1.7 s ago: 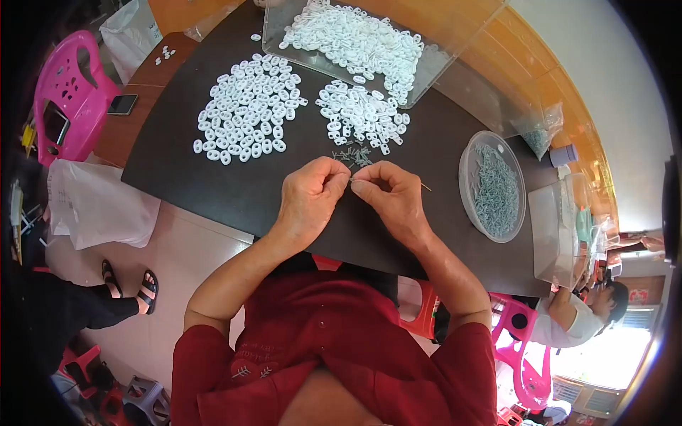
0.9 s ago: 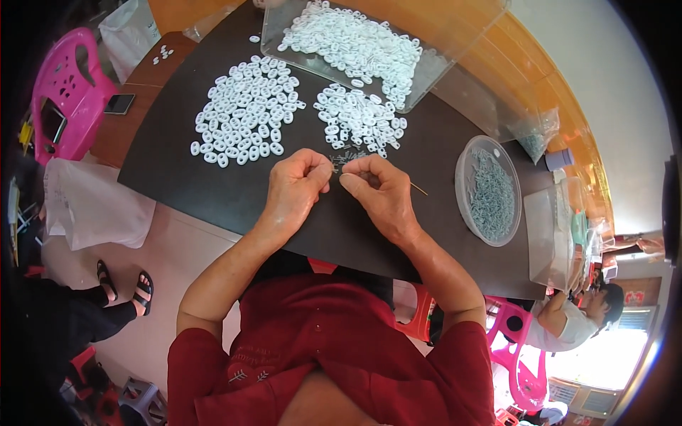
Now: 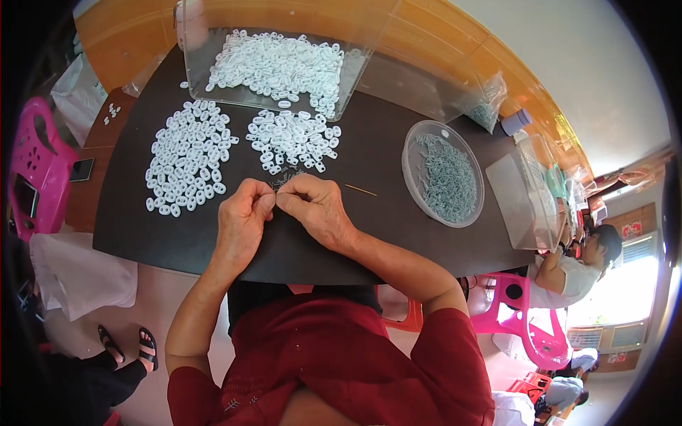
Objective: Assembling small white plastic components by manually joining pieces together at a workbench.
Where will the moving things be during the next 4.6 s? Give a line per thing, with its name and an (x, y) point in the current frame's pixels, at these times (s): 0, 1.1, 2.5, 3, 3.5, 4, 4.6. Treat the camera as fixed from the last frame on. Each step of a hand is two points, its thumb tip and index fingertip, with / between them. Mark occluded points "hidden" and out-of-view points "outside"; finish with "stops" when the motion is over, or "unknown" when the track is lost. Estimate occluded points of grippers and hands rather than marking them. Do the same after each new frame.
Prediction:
left hand: (271, 196)/(269, 199) (265, 186)/(263, 195) (273, 191)/(269, 201) (261, 188)/(259, 189) (275, 196)/(281, 189) (274, 197)/(284, 185) (296, 214)/(294, 207)
right hand: (281, 198)/(285, 202) (277, 196)/(277, 194) (285, 193)/(286, 190) (326, 178)/(326, 172) (469, 171)/(470, 166) (465, 136)/(464, 135) (443, 121)/(452, 124)

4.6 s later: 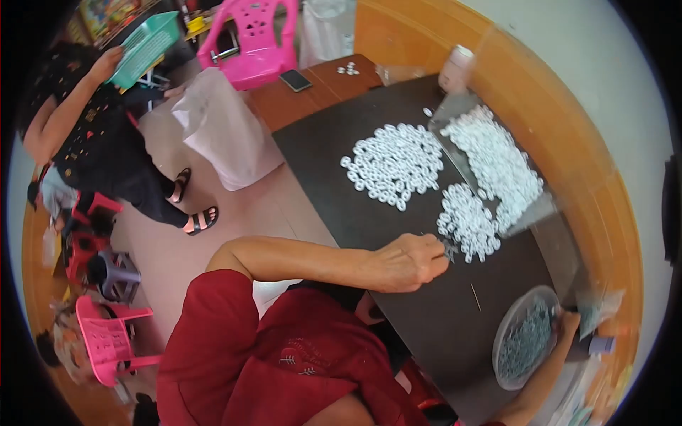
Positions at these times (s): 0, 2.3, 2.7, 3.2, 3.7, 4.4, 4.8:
assembled white plastic cord lock: hidden (513, 291) (426, 274) (405, 274) (399, 269) (384, 271) (507, 280)
left hand: (433, 270)/(437, 266) (443, 276)/(449, 281) (429, 268)/(437, 278) (411, 257)/(422, 265) (409, 250)/(411, 265) (408, 258)/(414, 266) (545, 270)/(526, 279)
right hand: (562, 304)/(565, 312) (527, 293)/(527, 291) (432, 285)/(434, 282) (426, 280)/(423, 272) (436, 277)/(436, 274) (410, 346)/(407, 337) (362, 421)/(362, 416)

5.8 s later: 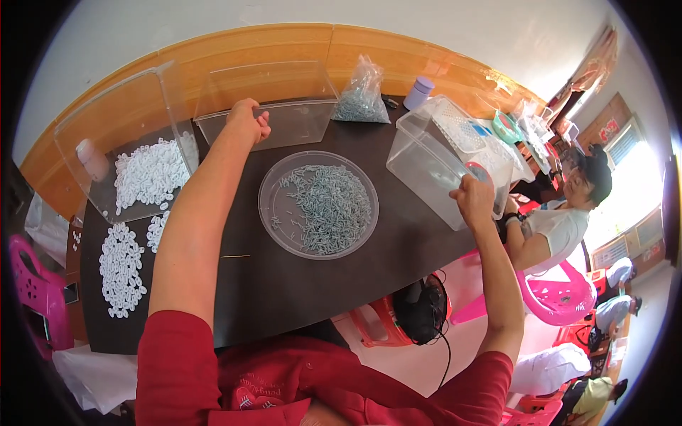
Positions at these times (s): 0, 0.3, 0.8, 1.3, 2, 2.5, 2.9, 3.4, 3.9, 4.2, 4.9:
clear plastic bin: (269, 104) (280, 90) (374, 96) (435, 146) (419, 158) stops
clear plastic bin: (445, 165) (459, 174) (528, 172) (543, 149) (360, 84) (279, 91) (276, 114) (266, 126) (251, 146) stops
assembled white plastic cord lock: hidden hidden hidden hidden hidden (216, 318) (203, 327) (189, 330) (175, 332) (192, 337) (216, 244)
left hand: (257, 106)/(256, 109) (263, 97)/(259, 98) (360, 97)/(352, 96) (437, 151)/(430, 148) (439, 246)/(433, 249) (214, 323)/(221, 300) (196, 327)/(199, 309) (175, 337)/(184, 336) (145, 330)/(167, 323) (155, 333)/(176, 322) (176, 290)/(172, 287)
right hand: (453, 195)/(466, 191) (475, 204)/(486, 204) (555, 214)/(559, 221) (583, 215)/(585, 226) (442, 102)/(449, 101) (327, 105)/(333, 100) (317, 119)/(325, 111) (303, 126)/(310, 120) (204, 308)/(192, 301) (192, 344)/(178, 338) (251, 78)/(257, 72)

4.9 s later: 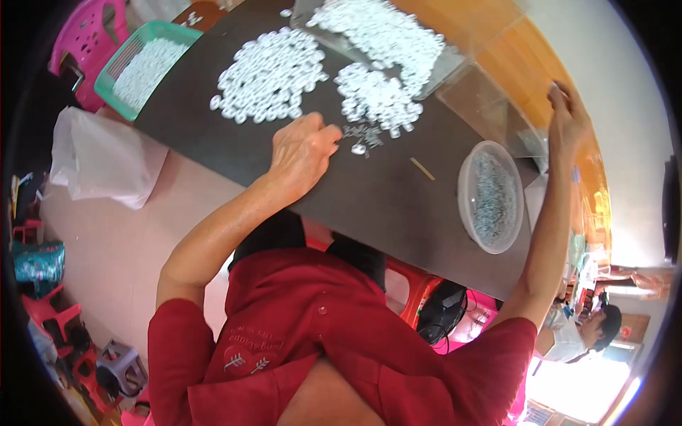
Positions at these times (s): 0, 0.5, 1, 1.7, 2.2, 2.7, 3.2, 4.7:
assembled white plastic cord lock: (421, 147) (474, 121) stops
white two-hole plastic insert: (358, 149) (364, 148) (352, 148) (325, 157) (317, 153) (308, 152) (308, 152) (301, 150)
left hand: (333, 145)/(334, 139) (353, 142)/(357, 139) (343, 147)/(344, 144) (317, 149)/(323, 149) (314, 147)/(320, 146) (305, 145)/(310, 140) (304, 146)/(311, 143) (303, 151)/(301, 143)
right hand: (555, 86)/(554, 83) (534, 79)/(537, 76) (397, 162)/(396, 153) (371, 158)/(376, 156) (331, 159)/(331, 150) (321, 160)/(319, 150) (322, 154)/(323, 138) (315, 152)/(315, 140)

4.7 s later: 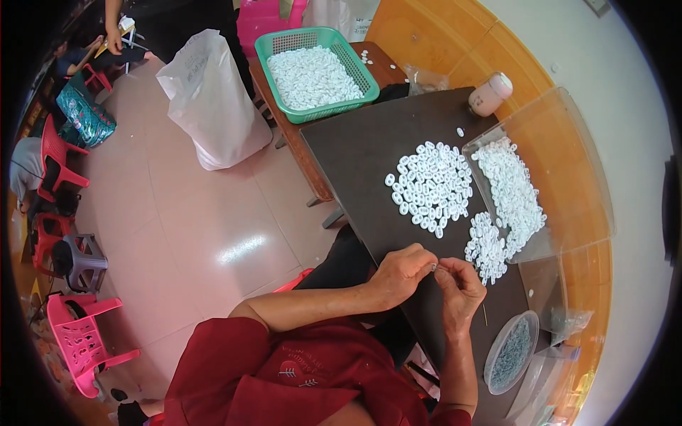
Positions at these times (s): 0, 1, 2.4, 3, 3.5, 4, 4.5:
white two-hole plastic insert: (434, 266) hidden (421, 259) (416, 259) (418, 259) (414, 253) (418, 257)
left hand: (432, 266)/(435, 261) (427, 270)/(431, 265) (420, 259)/(423, 259) (416, 259)/(418, 258) stops
right hand: (438, 271)/(444, 263) (439, 271)/(439, 274) (379, 423)/(376, 416) outside outside (565, 306)/(573, 299) (526, 311)/(530, 303)

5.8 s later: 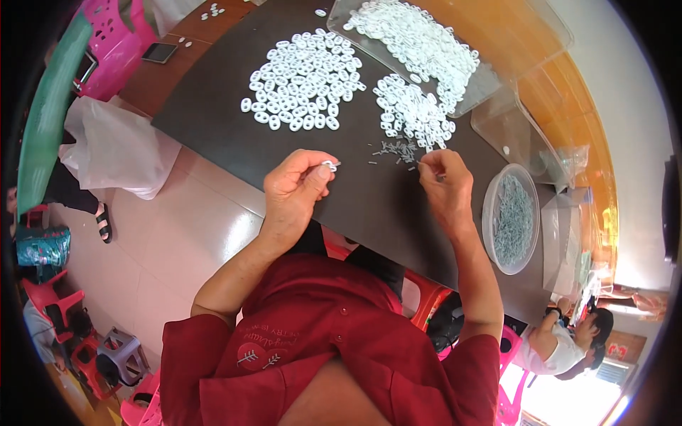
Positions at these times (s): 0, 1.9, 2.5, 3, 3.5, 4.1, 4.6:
white two-hole plastic insert: (329, 165) (345, 165) (345, 166) (366, 156) (371, 168) (374, 179) (369, 178)
white oval plastic shell: hidden hidden (388, 111) (379, 164) (383, 172) (395, 175) (388, 176)
small metal spring: (338, 163) (353, 163) (353, 164) (374, 154) (377, 165) (382, 178) (378, 178)
left hand: (327, 168)/(334, 163) (342, 165)/(350, 160) (342, 165)/(350, 161) (363, 154)/(371, 152) (368, 168)/(378, 164) (371, 179)/(380, 174) (368, 183)/(374, 175)
right hand: (425, 165)/(427, 163) (403, 121)/(404, 116) (396, 116)/(394, 109) (391, 171)/(384, 158) (384, 183)/(387, 162) (401, 178)/(401, 161) (394, 177)/(391, 164)

